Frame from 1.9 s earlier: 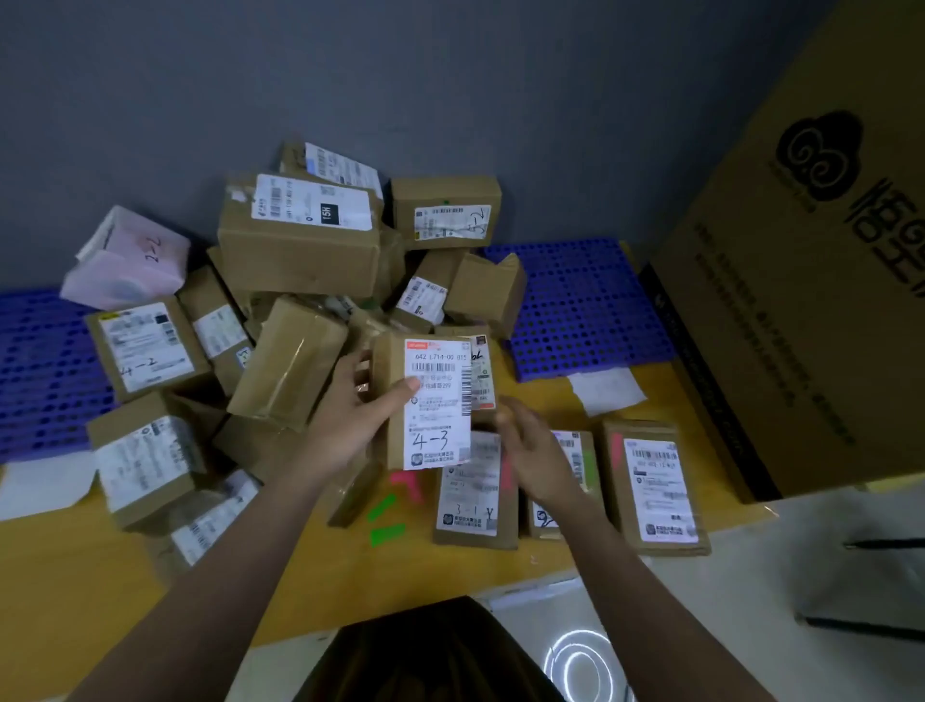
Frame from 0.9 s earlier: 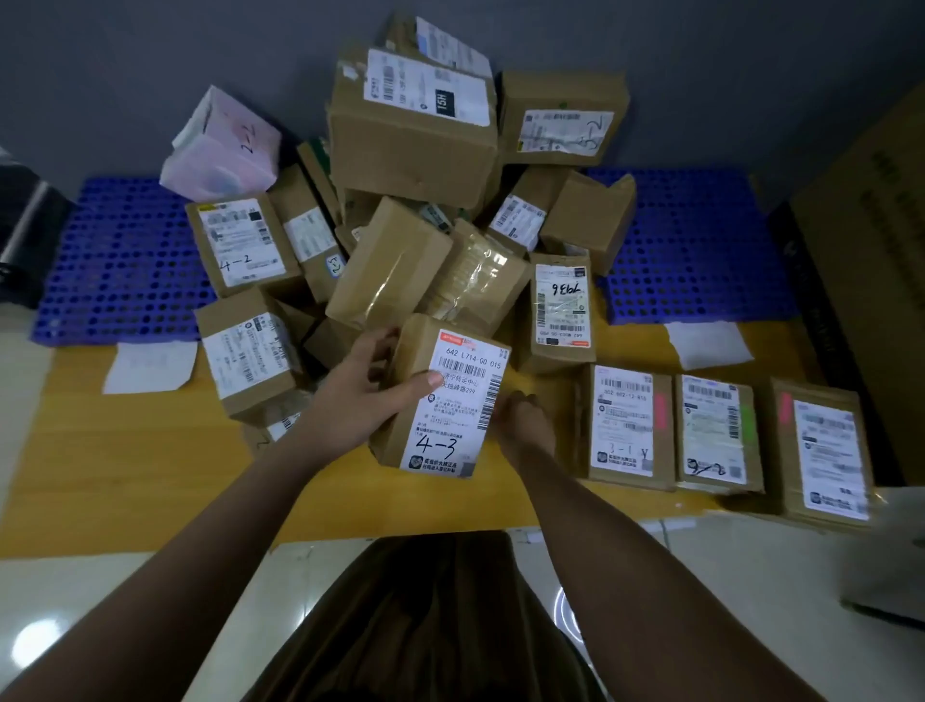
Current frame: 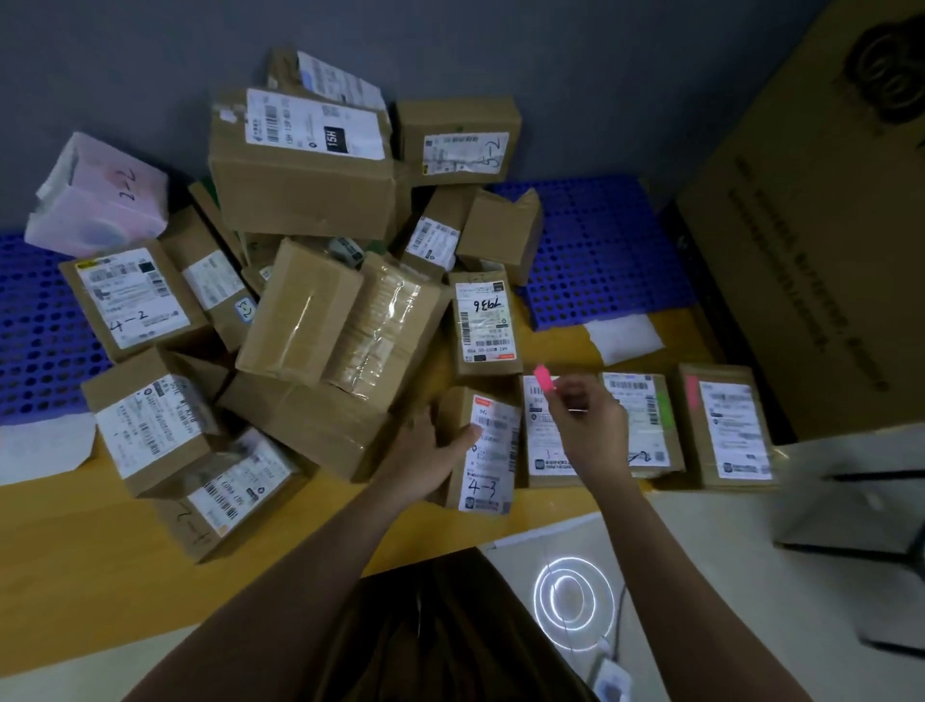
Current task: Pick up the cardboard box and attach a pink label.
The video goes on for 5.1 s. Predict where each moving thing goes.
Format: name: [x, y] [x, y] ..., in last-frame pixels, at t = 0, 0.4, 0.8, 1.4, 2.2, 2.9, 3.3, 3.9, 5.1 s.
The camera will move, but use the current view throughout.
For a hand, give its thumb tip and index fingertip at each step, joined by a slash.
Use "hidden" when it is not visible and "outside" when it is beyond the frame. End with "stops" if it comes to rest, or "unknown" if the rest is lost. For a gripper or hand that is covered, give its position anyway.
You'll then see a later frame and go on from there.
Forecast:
pink sticky label: [543, 379] [509, 370] [507, 357] [500, 340] [484, 335] [430, 355] [430, 365] [467, 358] [459, 399]
bunch of pink sticky labels: [543, 379] [515, 375] [515, 364] [513, 345] [496, 342] [419, 364] [413, 377] [449, 363] [419, 416]
left hand: [482, 422]/[433, 397] [501, 363]/[505, 358] [509, 350]/[514, 347] [500, 324]/[500, 325] [482, 321]/[484, 320] [431, 348]/[435, 341] [434, 354]/[440, 349] [466, 353]/[478, 350] [423, 407]/[430, 416]
right hand: [545, 389]/[552, 389] [510, 383]/[514, 371] [512, 338]/[508, 337] [510, 318]/[511, 320] [501, 318]/[497, 320] [447, 338]/[445, 335] [439, 354]/[433, 345] [479, 362]/[478, 362] [470, 392]/[466, 381]

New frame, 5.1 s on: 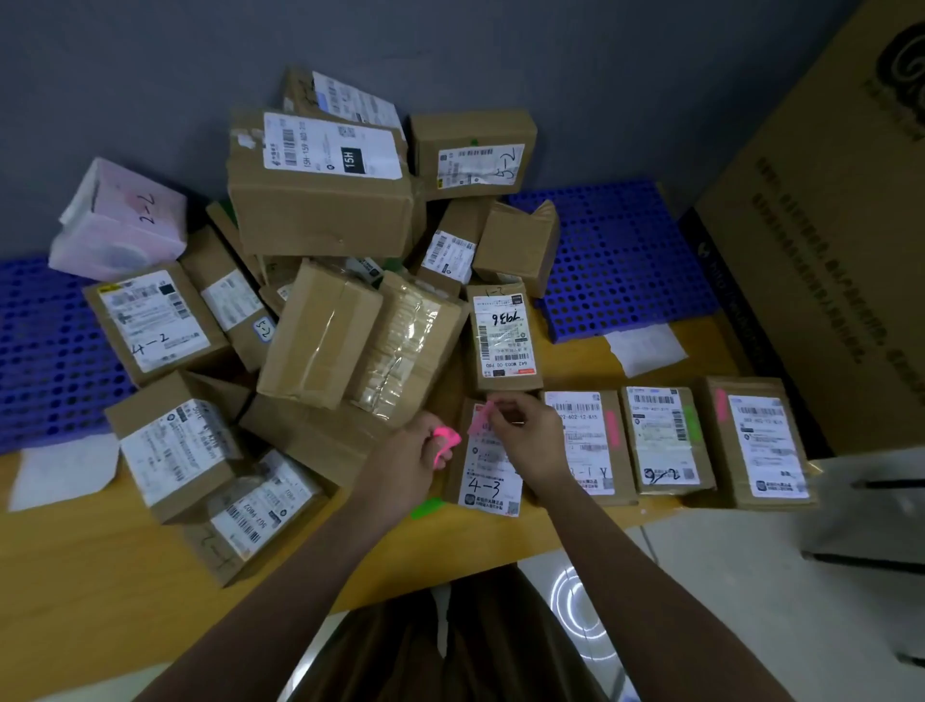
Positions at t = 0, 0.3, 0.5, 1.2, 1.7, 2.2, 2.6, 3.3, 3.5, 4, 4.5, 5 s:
pink sticky label: [481, 418] [466, 425] [471, 422] [470, 425] [466, 427] hidden hidden [466, 425] [467, 418] stops
bunch of pink sticky labels: [444, 441] [438, 471] [438, 473] hidden hidden [439, 471] [435, 471] [436, 473] [433, 443] [429, 446] [427, 444] [435, 465]
left hand: [445, 428]/[453, 437] [435, 473]/[470, 415] [431, 469]/[469, 412] [433, 475]/[468, 416] [429, 466]/[465, 413] [427, 472]/[448, 461] [423, 474]/[438, 463] [428, 474]/[454, 431] [440, 466]/[472, 417] [430, 475]/[472, 422] [433, 475]/[475, 422] [434, 473]/[461, 420]
right hand: [492, 410]/[487, 399] [480, 422]/[479, 417] [478, 419]/[480, 415] [478, 419]/[479, 411] [480, 416]/[479, 412] [478, 411]/[478, 417] [470, 441]/[470, 447] [472, 433]/[471, 417] [476, 441]/[473, 413] [484, 423]/[487, 398] [463, 409]/[481, 411] [478, 455]/[484, 427]

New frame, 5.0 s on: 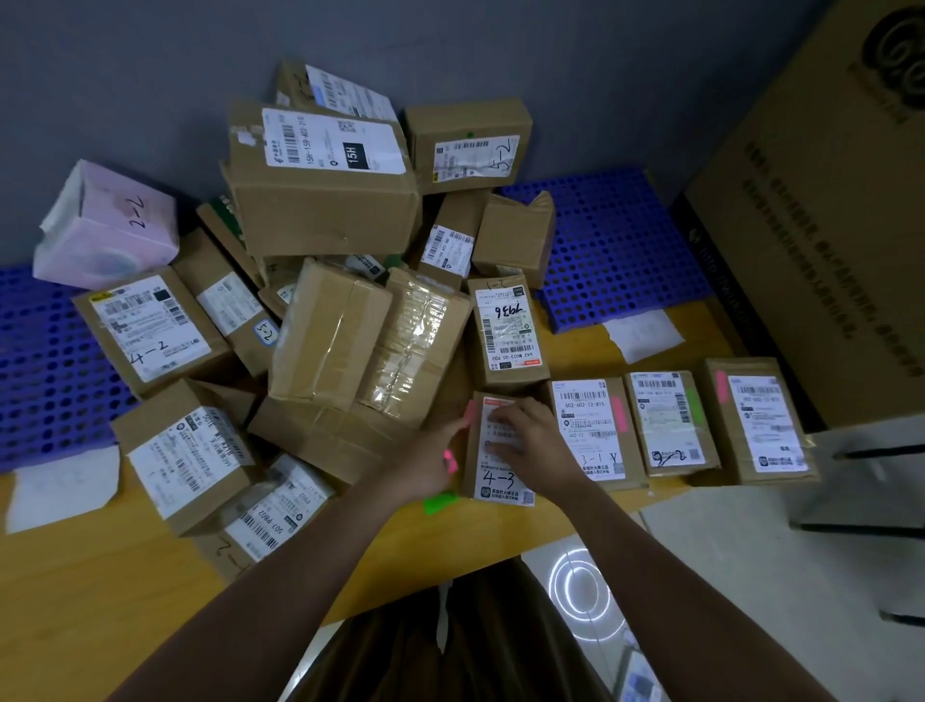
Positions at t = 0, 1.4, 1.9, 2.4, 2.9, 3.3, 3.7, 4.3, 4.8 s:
pink sticky label: [471, 412] [514, 409] [507, 414] [505, 417] [498, 413] [523, 387] [515, 395] stops
left hand: [450, 468]/[472, 414] [444, 445]/[451, 439] [490, 413]/[489, 416] [482, 419]/[483, 421] [484, 420]/[473, 424] [500, 403]/[500, 401] [462, 448]/[491, 424] [470, 464]/[482, 416] [451, 490]/[476, 425]
right hand: [490, 448]/[493, 420] [504, 419]/[500, 418] [494, 428]/[495, 421] [493, 425]/[490, 427] [489, 465]/[502, 413] [501, 468]/[520, 405] [506, 464]/[518, 409] [508, 440]/[502, 408] [508, 424]/[498, 398]

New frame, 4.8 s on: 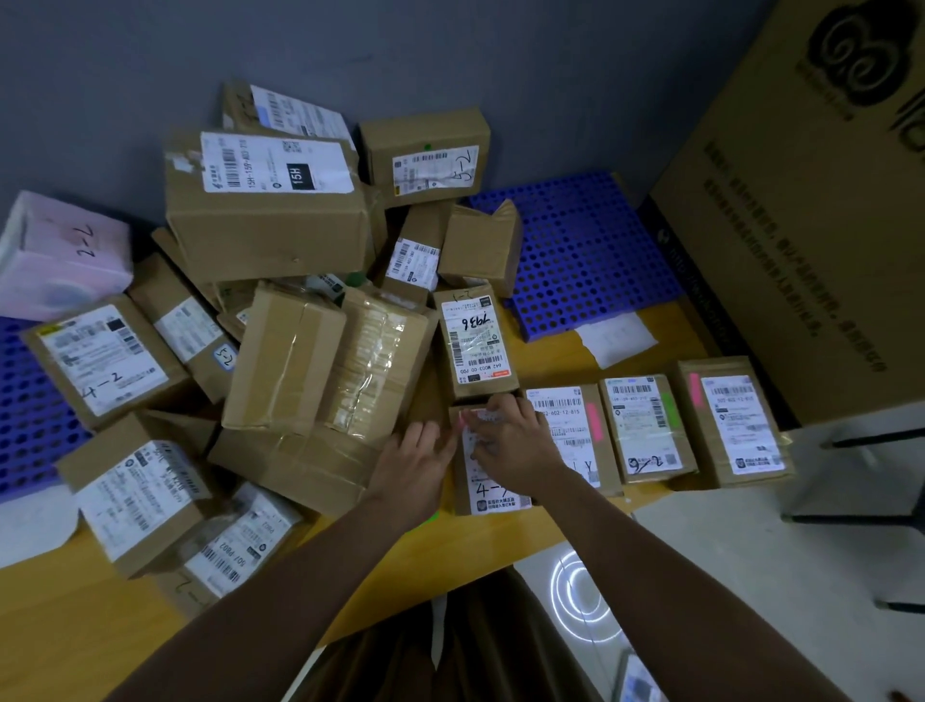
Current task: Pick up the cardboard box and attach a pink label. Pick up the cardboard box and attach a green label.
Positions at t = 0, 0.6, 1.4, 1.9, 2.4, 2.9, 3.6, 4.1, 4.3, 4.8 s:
small cardboard box marked 7936: [476, 340] [476, 340] [476, 340] [474, 338] [522, 302] [544, 233] [546, 333] [574, 322] [582, 329] [477, 430]
pink sticky label: [462, 420] [486, 434] stops
cardboard box wrapped in shiny tape: [376, 365] [376, 365] [376, 365] [376, 365] [376, 365] [376, 365] [443, 386] [461, 334] [460, 320] [468, 317]
left hand: [420, 510]/[445, 441] [451, 437]/[463, 415] [453, 425]/[459, 410] [436, 431]/[441, 409] [485, 361]/[498, 242] [550, 309]/[481, 230] [451, 469]/[430, 352] [488, 386]/[466, 338] [472, 373]/[461, 341] [371, 498]/[368, 484]
right hand: [475, 439]/[466, 412] [492, 438]/[486, 408] [515, 460]/[525, 418] [445, 390]/[510, 326] [534, 370]/[554, 253] [542, 276]/[629, 227] [567, 323]/[560, 321] [596, 318]/[583, 316] [608, 325]/[584, 326] [498, 409]/[489, 402]

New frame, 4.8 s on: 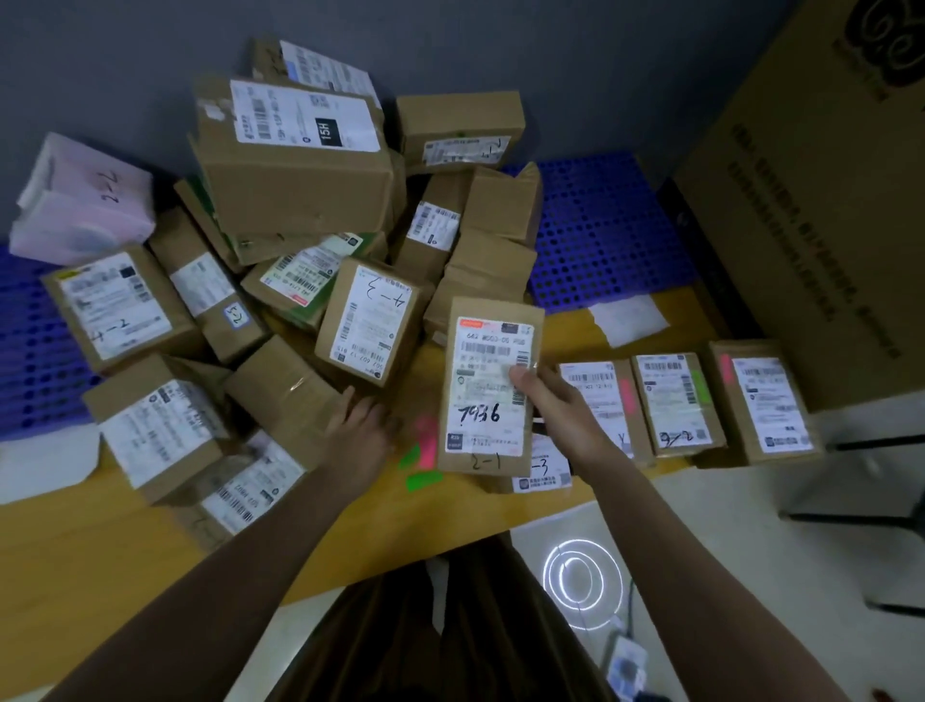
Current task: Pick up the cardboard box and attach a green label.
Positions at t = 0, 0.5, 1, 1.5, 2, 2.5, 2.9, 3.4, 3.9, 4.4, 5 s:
small cardboard box marked 7936: [490, 386] [478, 409] [426, 406] [437, 445] [432, 527] [413, 577] [415, 582] [415, 591] stops
bunch of pink sticky labels: [426, 450] [426, 450] [426, 450] [426, 450] [426, 450] [387, 455] [394, 448] [378, 445] [367, 444] [360, 447] [360, 453]
green sticky label: [409, 456] hidden hidden hidden hidden hidden [393, 467] [380, 471] stops
left hand: [379, 454]/[377, 442] [436, 485]/[443, 423] [390, 441]/[406, 421] [400, 446]/[407, 411] [370, 461]/[367, 447] [366, 457]/[378, 447] [382, 445]/[386, 433] [370, 445]/[369, 442] [359, 444]/[359, 442] [345, 442]/[346, 450] [351, 452]/[354, 455]
right hand: [512, 368]/[502, 364] [504, 388]/[503, 385] [454, 373]/[461, 362] [453, 379]/[466, 349] [448, 435]/[468, 420] [389, 521]/[401, 465] [423, 485]/[419, 465] [430, 457]/[417, 444] [390, 460]/[390, 427] [396, 454]/[392, 459] [383, 452]/[378, 451]

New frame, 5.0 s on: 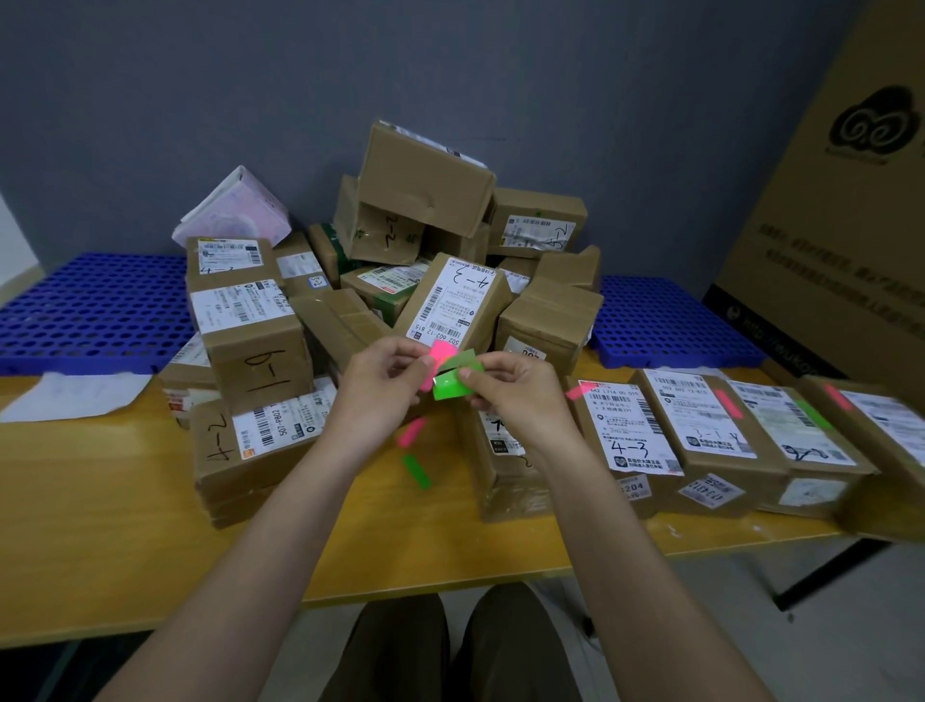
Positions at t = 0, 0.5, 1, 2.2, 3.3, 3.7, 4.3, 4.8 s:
bunch of pink sticky labels: [438, 359] [437, 364] [432, 357] [428, 446] [428, 446] hidden hidden hidden
green sticky label: [460, 363] [460, 362] [449, 362] [517, 373] [502, 369] [495, 370] [501, 375] [513, 378]
left hand: [429, 352]/[435, 348] [435, 361]/[439, 361] [424, 349]/[430, 348] [456, 373]/[463, 373] [495, 376]/[474, 339] [493, 380]/[491, 351] [496, 377]/[505, 364] [497, 379]/[497, 370]
right hand: [460, 370]/[457, 365] [450, 369]/[453, 351] [458, 345]/[452, 349] [537, 354]/[531, 367] [514, 364]/[516, 363] [507, 367]/[507, 359] [501, 380]/[516, 378] [511, 374]/[517, 376]

